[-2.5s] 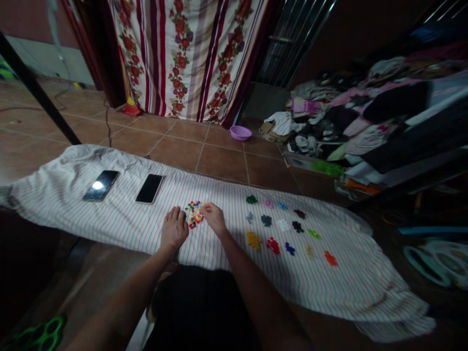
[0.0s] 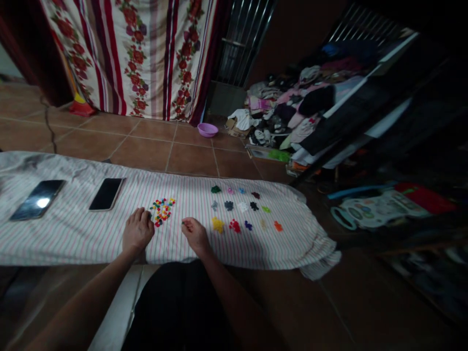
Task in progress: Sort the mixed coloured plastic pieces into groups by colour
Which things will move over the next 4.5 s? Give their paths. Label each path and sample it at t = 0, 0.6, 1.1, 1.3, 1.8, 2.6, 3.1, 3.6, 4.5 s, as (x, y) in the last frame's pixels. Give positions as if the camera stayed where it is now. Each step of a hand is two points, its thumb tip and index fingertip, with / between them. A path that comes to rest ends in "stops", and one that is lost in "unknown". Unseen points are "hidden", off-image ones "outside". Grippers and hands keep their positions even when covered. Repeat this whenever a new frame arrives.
small pink plastic piece: (183, 223) (221, 220) (223, 190) (222, 187) (220, 186) (221, 187) hidden hidden hidden
right hand: (184, 225)/(182, 222) (222, 220)/(220, 217) (225, 193)/(221, 190) (224, 189)/(220, 188) (221, 187)/(217, 186) (222, 190)/(217, 185) (224, 187)/(219, 183) (180, 198)/(176, 198) (159, 205)/(158, 205)

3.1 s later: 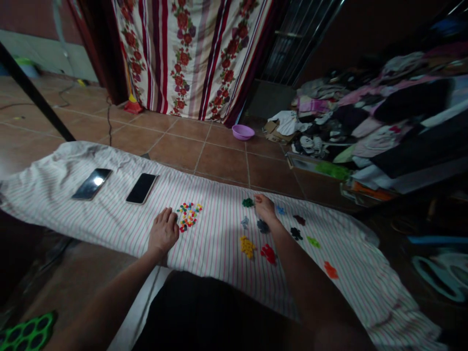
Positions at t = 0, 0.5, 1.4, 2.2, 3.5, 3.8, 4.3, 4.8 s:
small pink plastic piece: hidden hidden hidden (195, 219) (256, 203) (256, 203) (254, 202) hidden
right hand: (257, 202)/(252, 197) (208, 206)/(203, 205) (186, 210)/(185, 209) (197, 222)/(196, 220) (258, 204)/(254, 202) stops

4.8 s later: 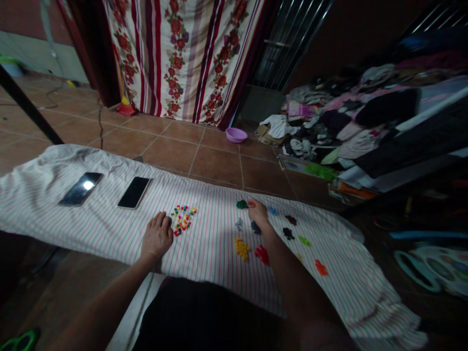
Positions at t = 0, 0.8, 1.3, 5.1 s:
right hand: (251, 207)/(245, 203) (192, 212)/(186, 211) (188, 209)/(184, 209) (201, 212)/(200, 211)

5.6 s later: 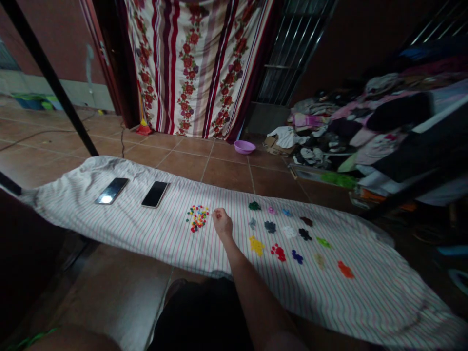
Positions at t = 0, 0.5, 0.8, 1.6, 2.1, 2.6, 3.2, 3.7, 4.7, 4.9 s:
small pink plastic piece: (214, 212) (213, 214) (214, 213) (248, 203) (261, 206) hidden hidden hidden hidden hidden
right hand: (214, 213)/(213, 213) (214, 214)/(213, 213) (213, 214)/(212, 213) (248, 204)/(245, 202) (264, 209)/(259, 207) (266, 206)/(261, 203) (210, 218)/(204, 215) (205, 212)/(200, 212) (207, 220)/(205, 217) (213, 226)/(211, 223)

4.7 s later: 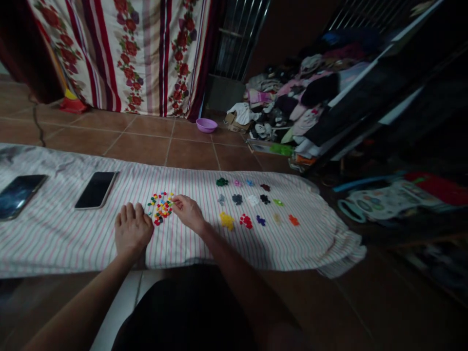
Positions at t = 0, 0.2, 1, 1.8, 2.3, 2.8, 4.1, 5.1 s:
small lime green plastic piece: (172, 200) (179, 205) (274, 201) (283, 200) (282, 201) hidden hidden hidden
right hand: (173, 206)/(170, 203) (181, 211)/(178, 208) (277, 204)/(272, 200) (286, 202)/(282, 201) (285, 205)/(280, 201) (285, 198)/(279, 193) (174, 205)/(168, 204) (176, 204)/(174, 202)

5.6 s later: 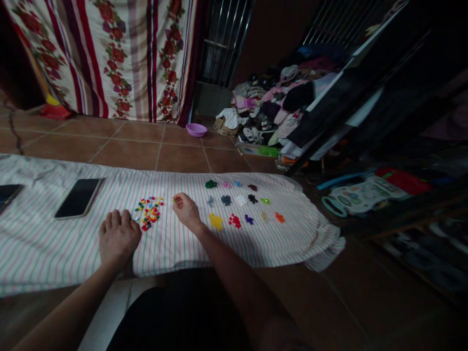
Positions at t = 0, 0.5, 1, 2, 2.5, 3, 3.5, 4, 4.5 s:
small lime green plastic piece: (174, 199) (240, 193) (269, 195) (265, 198) (268, 198) hidden hidden hidden hidden
right hand: (176, 204)/(173, 200) (242, 197)/(238, 194) (273, 196)/(270, 194) (270, 202)/(264, 199) (271, 202)/(267, 200) unknown

